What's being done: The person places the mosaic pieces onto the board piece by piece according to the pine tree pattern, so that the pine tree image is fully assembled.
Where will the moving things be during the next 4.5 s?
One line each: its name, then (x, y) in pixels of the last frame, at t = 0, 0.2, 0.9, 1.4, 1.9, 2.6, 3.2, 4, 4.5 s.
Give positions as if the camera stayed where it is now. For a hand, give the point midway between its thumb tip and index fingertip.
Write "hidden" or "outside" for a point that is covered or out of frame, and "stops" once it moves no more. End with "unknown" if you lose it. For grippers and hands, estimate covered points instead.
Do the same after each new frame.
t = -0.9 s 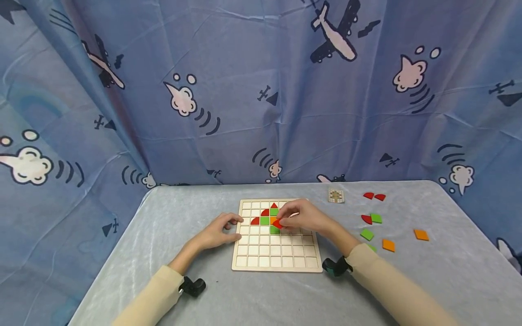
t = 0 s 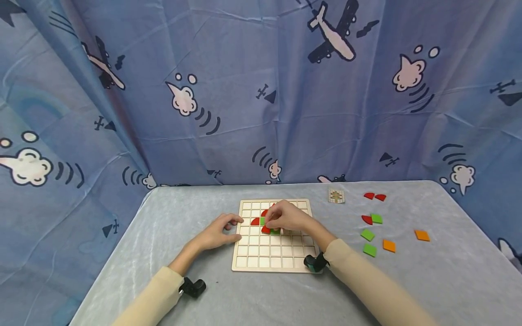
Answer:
right hand: (275, 225) (275, 226) (275, 226) (274, 226) (275, 227) (276, 227) (293, 218) (354, 211) (376, 212)

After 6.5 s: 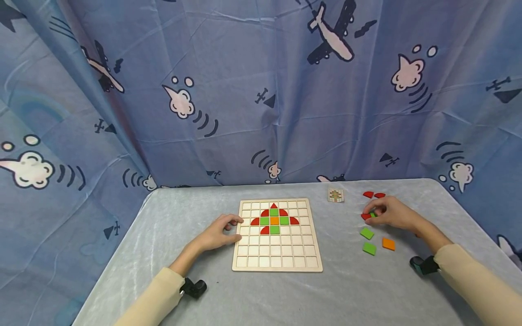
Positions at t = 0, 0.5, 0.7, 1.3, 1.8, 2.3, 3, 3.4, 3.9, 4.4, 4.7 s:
red quarter-circle mosaic piece: (366, 216) (366, 217) (366, 216) (368, 218) (362, 208) (347, 211) (329, 217) (322, 219) (309, 223) (293, 227) (287, 229)
right hand: (372, 219) (371, 219) (372, 218) (374, 220) (369, 212) (354, 210) (337, 217) (331, 218) (317, 222) (302, 227) (296, 228)

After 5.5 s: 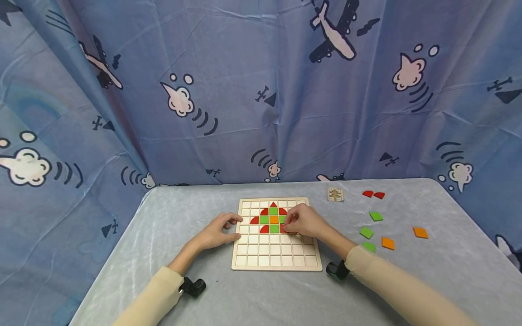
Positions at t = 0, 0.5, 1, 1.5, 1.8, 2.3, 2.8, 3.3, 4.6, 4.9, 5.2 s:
right hand: (294, 227) (295, 228) (296, 225) (308, 224) (318, 223) (342, 221) (362, 218) (374, 218) (391, 243) stops

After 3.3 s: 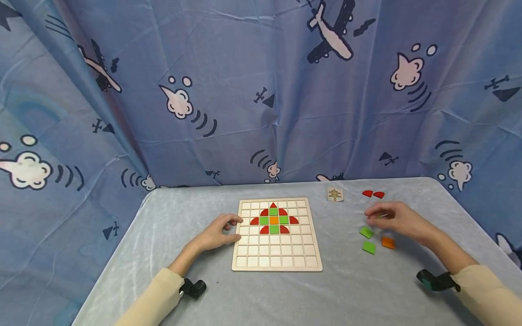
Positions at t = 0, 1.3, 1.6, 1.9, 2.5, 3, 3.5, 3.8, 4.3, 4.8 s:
orange square mosaic piece: (388, 243) (388, 243) (388, 241) (389, 240) (378, 223) (356, 219) (333, 223) (319, 225) (298, 229) (281, 235)
right hand: (374, 218) (391, 243) (391, 243) (392, 243) (381, 224) (360, 220) (341, 224) (327, 225) (306, 229) (289, 234)

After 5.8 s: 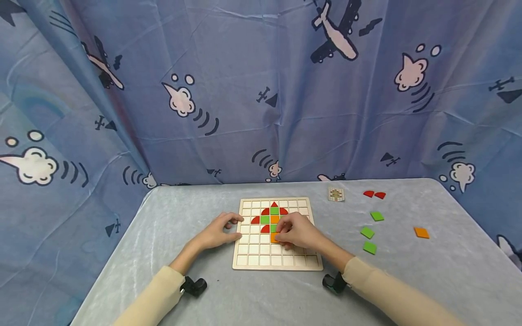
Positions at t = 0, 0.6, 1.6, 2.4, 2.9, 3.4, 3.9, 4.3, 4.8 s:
right hand: (285, 236) (285, 237) (297, 232) (342, 224) (369, 223) (374, 227) (370, 232) (369, 233) (367, 228)

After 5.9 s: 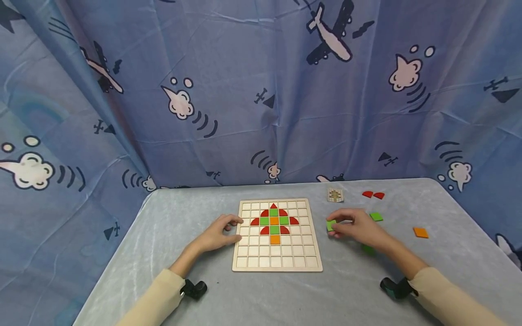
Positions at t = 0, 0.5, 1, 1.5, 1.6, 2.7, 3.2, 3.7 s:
green square mosaic piece: (331, 225) (311, 227) (293, 231) (277, 237) (275, 239) (265, 239) stops
right hand: (338, 223) (318, 225) (301, 229) (285, 236) (282, 237) (273, 236) stops

